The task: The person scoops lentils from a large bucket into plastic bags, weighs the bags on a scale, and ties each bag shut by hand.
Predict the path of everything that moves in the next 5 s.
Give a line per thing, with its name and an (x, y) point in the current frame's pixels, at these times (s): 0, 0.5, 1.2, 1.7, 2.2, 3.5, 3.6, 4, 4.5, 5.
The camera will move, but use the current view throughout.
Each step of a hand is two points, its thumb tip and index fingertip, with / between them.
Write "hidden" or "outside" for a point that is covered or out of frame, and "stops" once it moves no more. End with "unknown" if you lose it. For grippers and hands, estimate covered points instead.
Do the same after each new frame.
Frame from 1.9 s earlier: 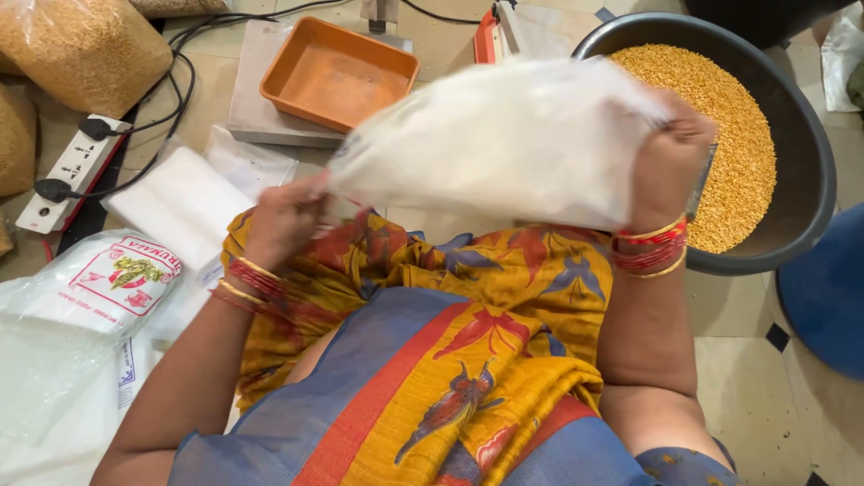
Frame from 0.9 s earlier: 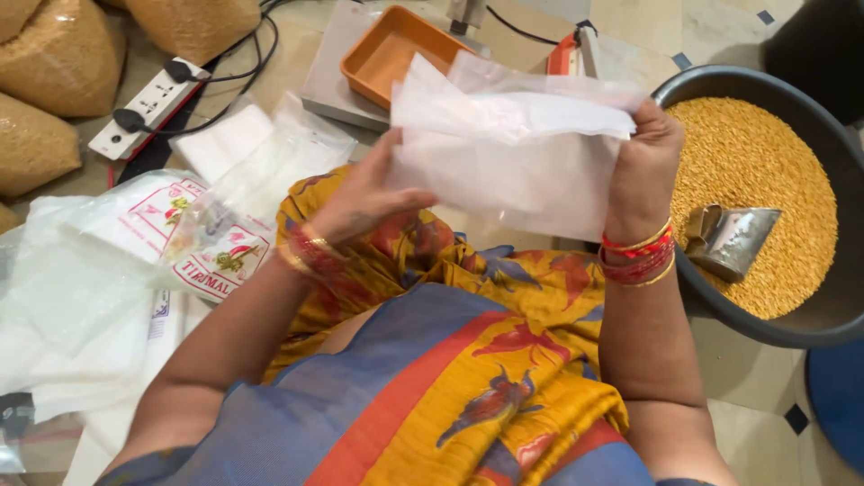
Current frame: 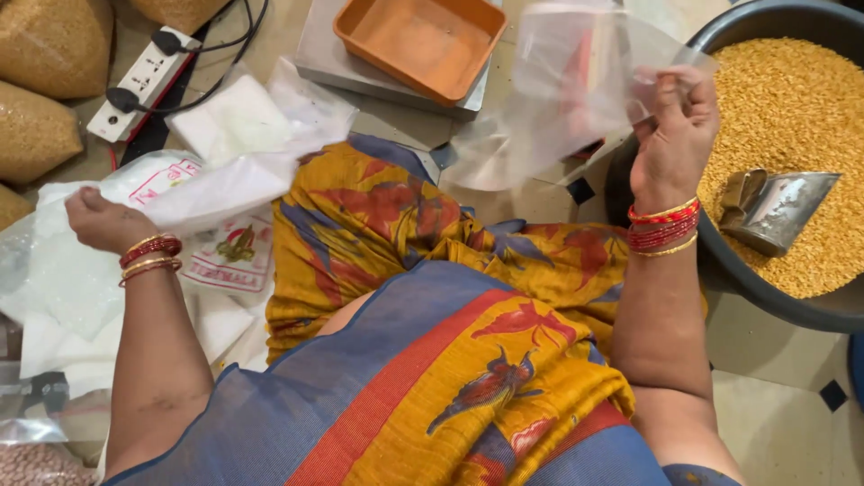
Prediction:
clear plastic bag for lentils: (567, 94) (565, 90) (501, 82) (480, 168) (495, 128) (493, 171) (504, 167) (497, 184) (501, 182) (498, 205)
plain translucent white plastic bag: (219, 193) (227, 214) stops
left hand: (86, 190)/(94, 190) (402, 173)/(383, 152) (354, 122)/(356, 126) (472, 186)/(459, 198) (418, 96)/(407, 117) (468, 104)/(478, 128) (467, 114)/(476, 130) (455, 185)/(452, 135) (446, 182)/(442, 142) (432, 217)/(451, 206)
right hand: (669, 75)/(668, 77) (766, 12)/(748, 8) (714, 96)/(712, 97) (495, 173)/(499, 173) (575, 147)/(572, 142) (528, 160)/(557, 125) (550, 150)/(572, 132) (568, 151)/(563, 148) (553, 170)/(572, 138) (531, 211)/(536, 194)

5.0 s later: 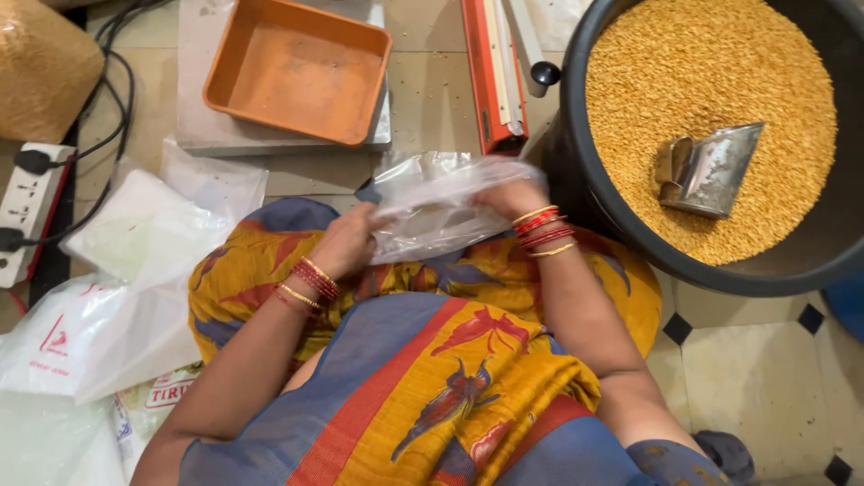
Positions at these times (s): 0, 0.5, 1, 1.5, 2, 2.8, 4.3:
clear plastic bag for lentils: (439, 209) (447, 223) (452, 219) (456, 196) (479, 171) (443, 166) (464, 159)
steel scoop mug: (713, 170) (713, 170) (697, 128) (658, 151) (722, 103) (503, 127) (644, 116)
left hand: (371, 243)/(388, 226) (384, 242)/(384, 185) (392, 228)/(404, 203) (392, 200)/(401, 139) (422, 170)/(415, 114) (435, 168)/(435, 113) (424, 158)/(430, 111)
right hand: (475, 203)/(478, 184) (610, 137)/(610, 125) (640, 133)/(659, 141) (652, 146)/(654, 143) (817, 108)/(818, 123) (457, 163)/(473, 152) (706, 94)/(711, 86)

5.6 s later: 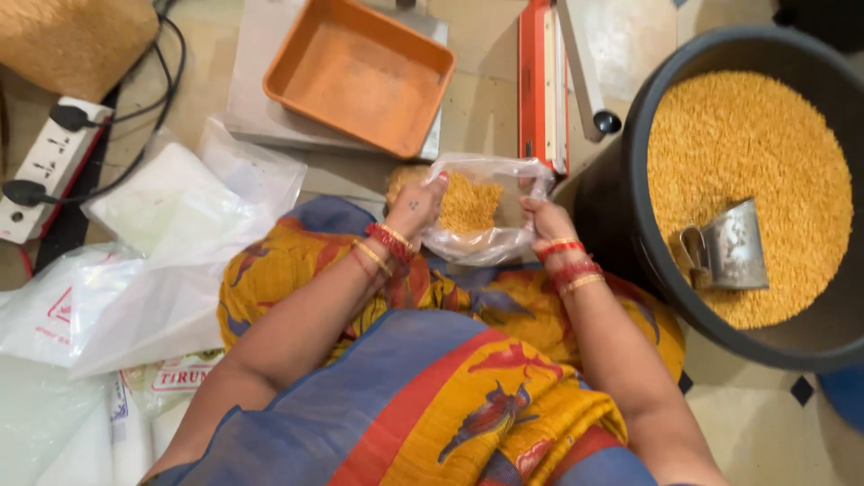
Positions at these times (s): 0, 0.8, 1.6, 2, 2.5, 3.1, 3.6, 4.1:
clear plastic bag for lentils: (479, 207) (430, 17) (385, 45) (405, 42) (412, 44) (420, 48) (409, 41) (407, 40)
steel scoop mug: (729, 247) (729, 247) (729, 247) (729, 247) (776, 230) (780, 216) (744, 183) (777, 96)
left hand: (446, 175)/(440, 197) outside (340, 58)/outside (344, 58)/outside (359, 60)/(358, 15) (360, 66)/(343, 13) (362, 76)/(366, 18) (370, 72)/outside
right hand: (523, 195)/(522, 197) outside (442, 51)/outside (729, 179)/(747, 177) (706, 217)/(729, 234) (744, 217)/(750, 208) (822, 188)/(825, 197) outside

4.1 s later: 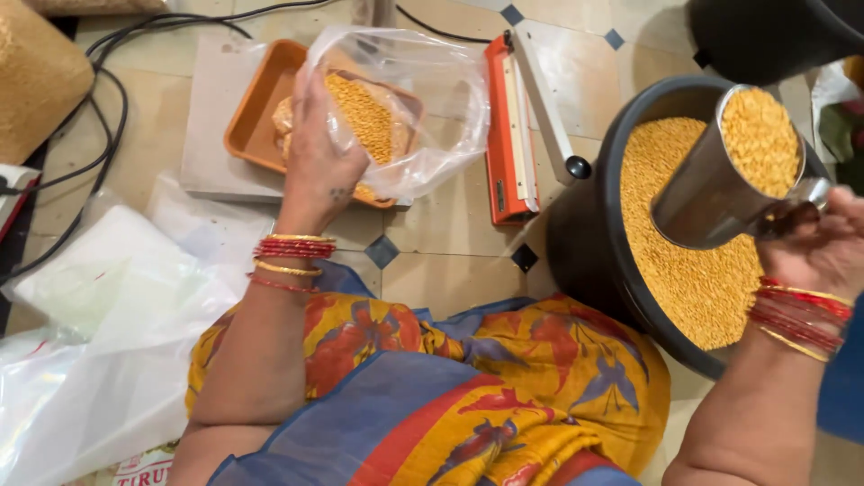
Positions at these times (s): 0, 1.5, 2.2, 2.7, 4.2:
clear plastic bag for lentils: (391, 115) (363, 104) (368, 101) (362, 104) (353, 96)
steel scoop mug: (729, 169) (662, 285) (719, 162) (367, 55) (727, 157)
left hand: (354, 146)/(314, 67) (291, 81)/(254, 42) (327, 116)/(309, 78) (329, 127)/(304, 66) (315, 104)/(301, 73)
right hand: (831, 191)/(836, 217) (668, 241)/(672, 248) (839, 187)/(826, 211) (423, 125)/(429, 130) (835, 179)/(833, 191)

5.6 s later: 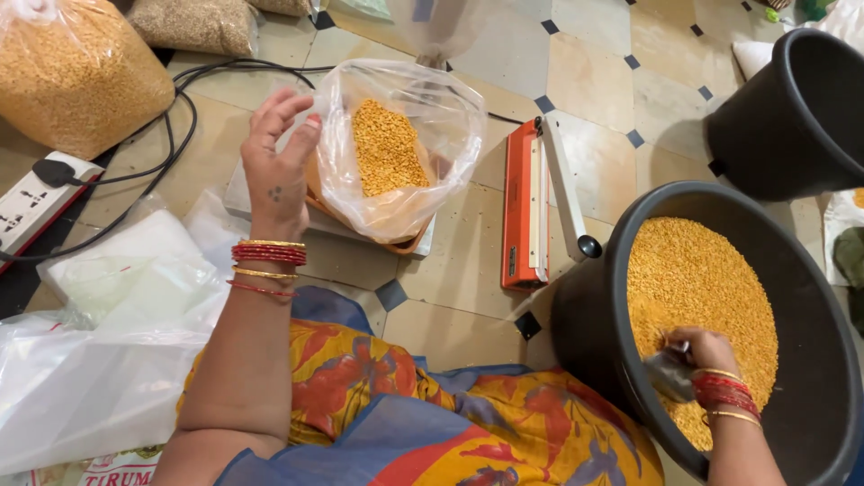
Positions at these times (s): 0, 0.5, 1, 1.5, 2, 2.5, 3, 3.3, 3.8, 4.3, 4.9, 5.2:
clear plastic bag for lentils: (396, 146) (396, 146) (388, 140) (392, 141) (385, 145) (385, 145) (388, 142) (392, 139) (398, 138) (382, 143) stops
steel scoop mug: (671, 374) (708, 304) (436, 111) (466, 104) (669, 371) (681, 316) (622, 209) (442, 100) (455, 116) (678, 387) (710, 314) (531, 208)
left hand: (315, 123)/(313, 102) (300, 124)/(301, 106) (338, 162)/(332, 111) (344, 146)/(334, 109) (283, 114)/(250, 93) (280, 121)/(253, 101) (349, 146)/(339, 118) (355, 160)/(332, 118) (346, 142)/(332, 111) (291, 114)/(290, 106) (282, 113)/(293, 108) (298, 115)/(304, 108)
right hand: (682, 335)/(677, 335) (789, 328)/(790, 342) (557, 138)/(580, 152) (586, 146)/(602, 164) (675, 343)/(680, 349) (753, 312)/(756, 324) (789, 237)/(785, 247) (496, 137)/(514, 143) (611, 157)/(626, 163) (683, 344)/(684, 344) (811, 334)/(808, 349) (760, 203)/(766, 216)

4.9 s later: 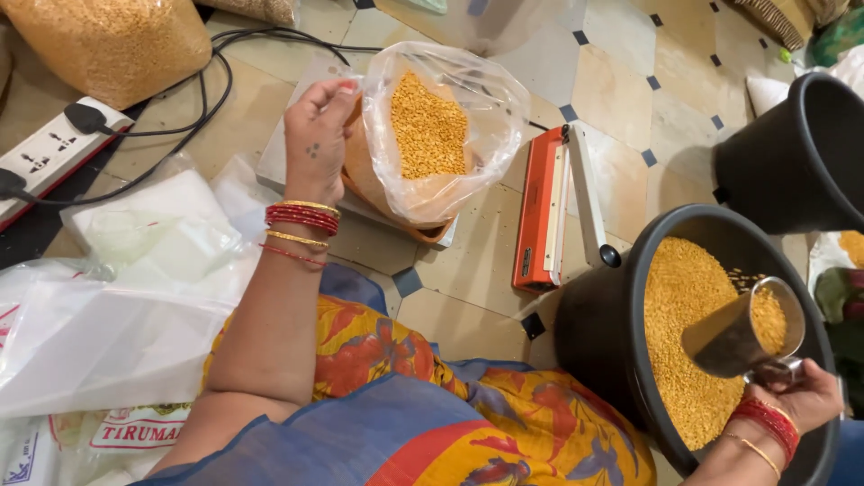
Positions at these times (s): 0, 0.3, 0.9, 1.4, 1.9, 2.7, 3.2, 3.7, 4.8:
steel scoop mug: (745, 328) (682, 194) (554, 79) (749, 348) (696, 386) stops
left hand: (345, 90)/(354, 86) (360, 93)/(364, 88) (359, 88)/(367, 76) (336, 84)/(336, 73) (331, 85)/(333, 76) (318, 87)/(320, 77) (307, 83)/(314, 76) (309, 83)/(316, 77) (302, 83)/(311, 79)
right hand: (812, 361)/(808, 375) (794, 229)/(799, 242) (547, 149)/(566, 163) (727, 334)/(741, 347) (688, 337)/(701, 336) (759, 243)/(759, 266) (549, 82)/(549, 97) (754, 305)/(747, 310) (466, 105)/(457, 101)

